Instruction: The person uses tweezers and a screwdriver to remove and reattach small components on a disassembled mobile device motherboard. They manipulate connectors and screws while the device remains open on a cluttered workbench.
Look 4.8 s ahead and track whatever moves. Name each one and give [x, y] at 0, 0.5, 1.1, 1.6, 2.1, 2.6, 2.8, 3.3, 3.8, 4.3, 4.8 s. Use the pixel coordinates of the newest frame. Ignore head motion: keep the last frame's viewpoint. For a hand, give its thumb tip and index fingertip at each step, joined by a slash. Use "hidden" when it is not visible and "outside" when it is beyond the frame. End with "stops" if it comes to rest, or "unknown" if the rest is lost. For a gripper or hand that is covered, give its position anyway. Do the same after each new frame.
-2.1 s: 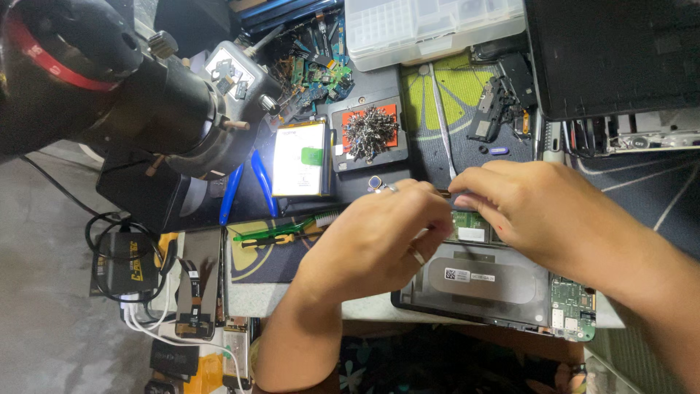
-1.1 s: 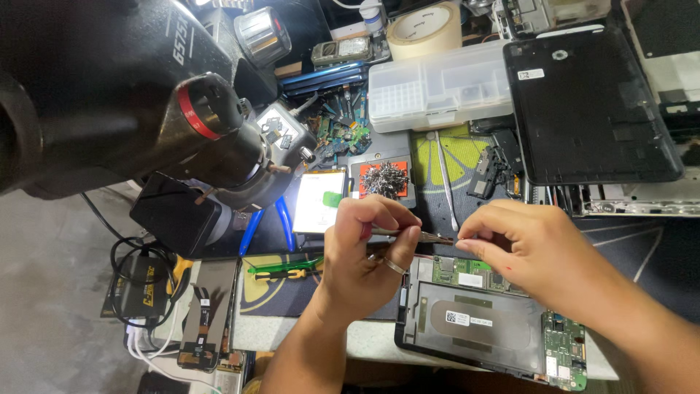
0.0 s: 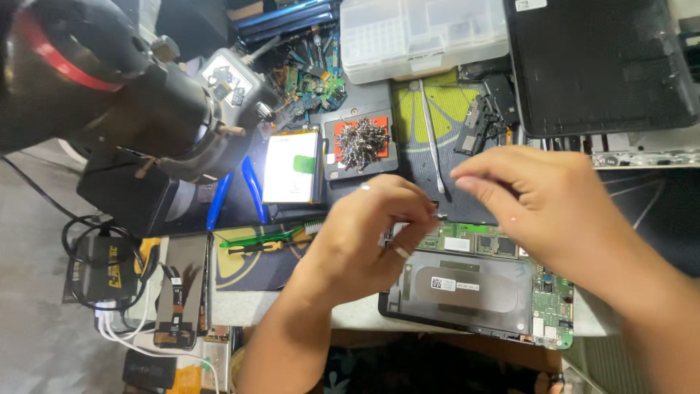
left hand: [431, 225]/[418, 212] [479, 240]/[477, 222] [478, 239]/[485, 224] [499, 236]/[522, 227] [493, 233]/[530, 218] [550, 245]/[540, 216] [545, 245]/[524, 211] [531, 247]/[519, 204] [538, 249]/[533, 211] [498, 244]/[547, 215] [523, 240]/[526, 194]
right hand: [466, 189]/[465, 174] [619, 129]/[538, 171] [679, 114]/[566, 165] [672, 107]/[568, 158] [660, 106]/[570, 159] [663, 104]/[571, 158] [669, 102]/[575, 156] [699, 89]/[578, 153] [686, 92]/[589, 154] [677, 94]/[587, 152] [677, 96]/[576, 150]

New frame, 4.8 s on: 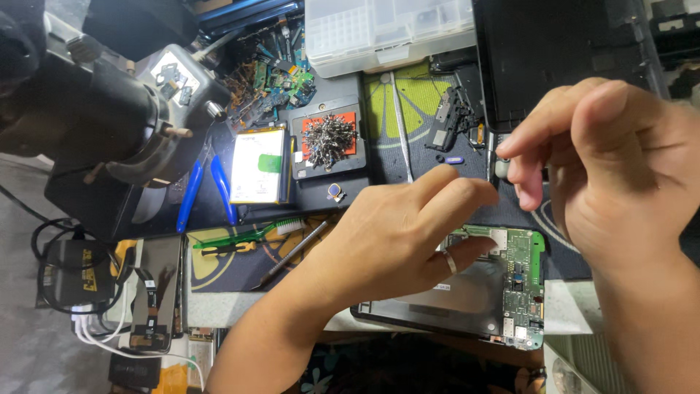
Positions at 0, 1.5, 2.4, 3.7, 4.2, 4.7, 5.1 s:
silver precision screwdriver with red cap: hidden [413, 204] [338, 161] [358, 163] [348, 177] [462, 245] hidden
left hand: [480, 249]/[480, 203] [446, 211]/[425, 183] [337, 140]/[302, 137] [376, 142]/[338, 136] [355, 165]/[307, 160] [485, 250]/[498, 231] [499, 252]/[520, 238]
right hand: [609, 106]/[527, 158] [572, 115]/[523, 156] [459, 176]/[458, 162] [439, 183]/[439, 158] [467, 168]/[489, 121] [629, 74]/[586, 93] [660, 70]/[585, 106]

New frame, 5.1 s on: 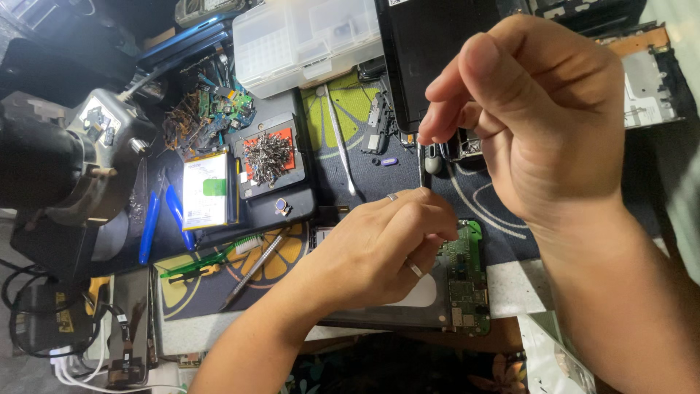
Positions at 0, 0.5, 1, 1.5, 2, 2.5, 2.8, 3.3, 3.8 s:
left hand: [435, 241]/[442, 225] [436, 237]/[445, 224] [449, 262]/[463, 247] [466, 274]/[464, 264] [449, 287]/[467, 284] [453, 286]/[451, 277] [475, 284]/[460, 246] [446, 266]/[464, 253] [479, 259]/[456, 231]
right hand: [494, 66]/[462, 101] [490, 51]/[462, 104] [438, 54]/[469, 77] [462, 53]/[525, 109] [486, 41]/[532, 91] [475, 43]/[516, 99] [451, 58]/[497, 98] [437, 63]/[473, 118] [428, 63]/[468, 122]

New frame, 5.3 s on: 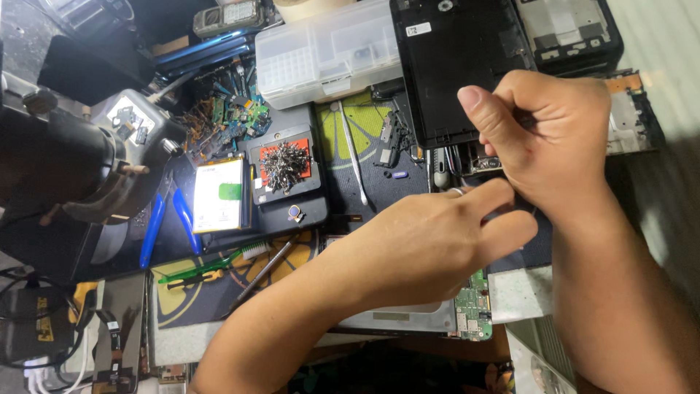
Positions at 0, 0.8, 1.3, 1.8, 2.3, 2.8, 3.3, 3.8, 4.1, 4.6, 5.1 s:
silver precision screwdriver with red cap: hidden hidden [325, 193] [330, 192] [331, 192] [335, 183] [331, 187] [341, 189] [334, 254] hidden hidden
left hand: [471, 253]/[503, 234] [490, 248]/[493, 232] [326, 179]/[303, 172] [332, 178]/[314, 172] [322, 172]/[311, 168] [312, 148]/[309, 150] [312, 156]/[306, 158] [329, 160]/[319, 162] [368, 233]/[377, 232] [436, 287]/[456, 271] [436, 281]/[451, 268]
right hand: [471, 91]/[498, 135] [475, 92]/[504, 138] [439, 202]/[426, 171] [432, 186]/[427, 173] [433, 189]/[426, 180] [437, 195]/[427, 185] [428, 189]/[419, 169] [427, 199]/[425, 170] [437, 152]/[459, 166] [415, 162]/[448, 178] [409, 163]/[445, 178]

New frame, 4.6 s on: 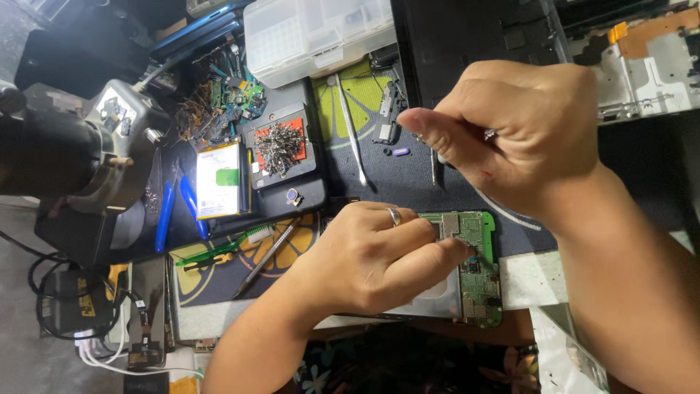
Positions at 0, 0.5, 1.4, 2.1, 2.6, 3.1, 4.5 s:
left hand: [442, 262]/[462, 245] [443, 254]/[457, 241] [431, 277]/[450, 262] [427, 271]/[449, 254] [457, 255]/[443, 251] [425, 268]/[446, 251] [477, 279]/[472, 243]
right hand: [407, 122]/[451, 137] [400, 125]/[446, 137] [402, 125]/[447, 138] [404, 128]/[438, 138] [404, 133]/[438, 142] [402, 134]/[436, 143] [400, 125]/[448, 134]

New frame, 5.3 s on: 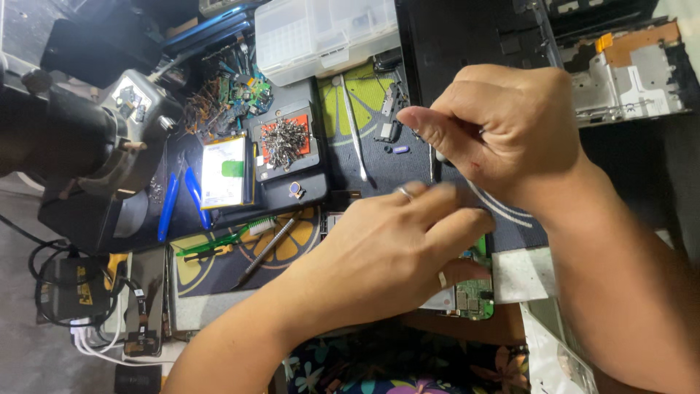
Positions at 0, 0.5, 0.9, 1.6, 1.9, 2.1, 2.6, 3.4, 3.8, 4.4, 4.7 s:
silver precision screwdriver with red cap: hidden hidden hidden hidden [348, 207] [335, 174] [324, 177] [320, 195] [338, 228] [358, 267] [367, 283]
left hand: [485, 275]/[476, 227] [471, 258]/[455, 223] [475, 268]/[450, 238] [449, 239]/[461, 212] [393, 206]/[372, 188] [331, 168]/[300, 160] [331, 176]/[304, 164] [347, 188]/[315, 175] [436, 291]/[436, 278] [439, 301]/[455, 283] [384, 289]/[364, 274]
right hand: [398, 116]/[444, 128] [399, 115]/[439, 126] [403, 121]/[445, 132] [400, 122]/[445, 131] [438, 109]/[463, 125] [428, 173]/[419, 129] [439, 157]/[425, 141] [411, 156]/[408, 136] [393, 136]/[403, 127] [394, 138]/[402, 130] [388, 143]/[400, 135]

